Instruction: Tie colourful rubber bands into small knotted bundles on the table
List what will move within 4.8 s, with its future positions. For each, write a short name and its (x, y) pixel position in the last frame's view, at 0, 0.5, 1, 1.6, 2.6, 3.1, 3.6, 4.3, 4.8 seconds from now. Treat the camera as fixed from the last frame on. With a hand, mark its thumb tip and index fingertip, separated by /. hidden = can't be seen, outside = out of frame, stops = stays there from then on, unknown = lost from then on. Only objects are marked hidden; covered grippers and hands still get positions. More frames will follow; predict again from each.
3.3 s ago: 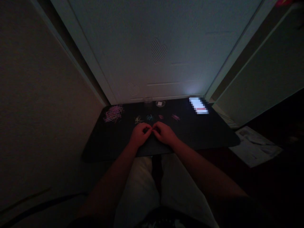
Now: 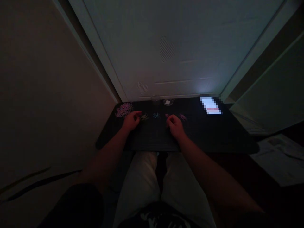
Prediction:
knotted rubber band chain: (155, 132) (155, 132) (155, 132) (155, 132) (159, 127) stops
yellow rubber band: hidden hidden hidden (146, 116) (157, 127) (158, 128) (158, 127) hidden hidden
left hand: (139, 118)/(141, 112) (147, 116)/(147, 113) (149, 117)/(148, 111) (147, 114)/(147, 114) (154, 129)/(158, 126) (158, 129)/(157, 129) (157, 127)/(157, 128) stops
right hand: (167, 121)/(168, 122) (165, 122)/(166, 123) (164, 124)/(165, 125) (163, 130)/(160, 129) (161, 127)/(159, 128) stops

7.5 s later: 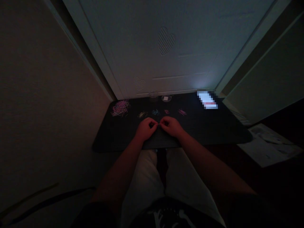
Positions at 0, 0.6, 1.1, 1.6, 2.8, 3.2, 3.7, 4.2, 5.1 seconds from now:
right hand: (161, 125)/(161, 126) (161, 125)/(160, 126) (161, 124)/(161, 125) (162, 124)/(162, 125) (162, 124)/(161, 126) (163, 125)/(161, 123) (162, 124)/(160, 123) (162, 124)/(161, 125) (167, 112)/(169, 114)

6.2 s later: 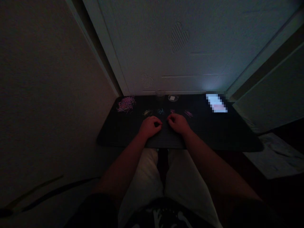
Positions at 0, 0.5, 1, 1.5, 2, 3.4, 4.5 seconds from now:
right hand: (169, 120)/(167, 121) (166, 126)/(165, 124) stops

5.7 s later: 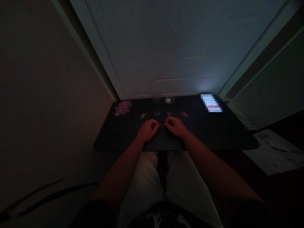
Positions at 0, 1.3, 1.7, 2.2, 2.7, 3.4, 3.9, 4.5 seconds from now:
left hand: (158, 125)/(158, 126) (152, 120)/(153, 121) (151, 119)/(151, 121) (156, 124)/(156, 125) (153, 120)/(153, 122) (158, 124)/(157, 125) stops

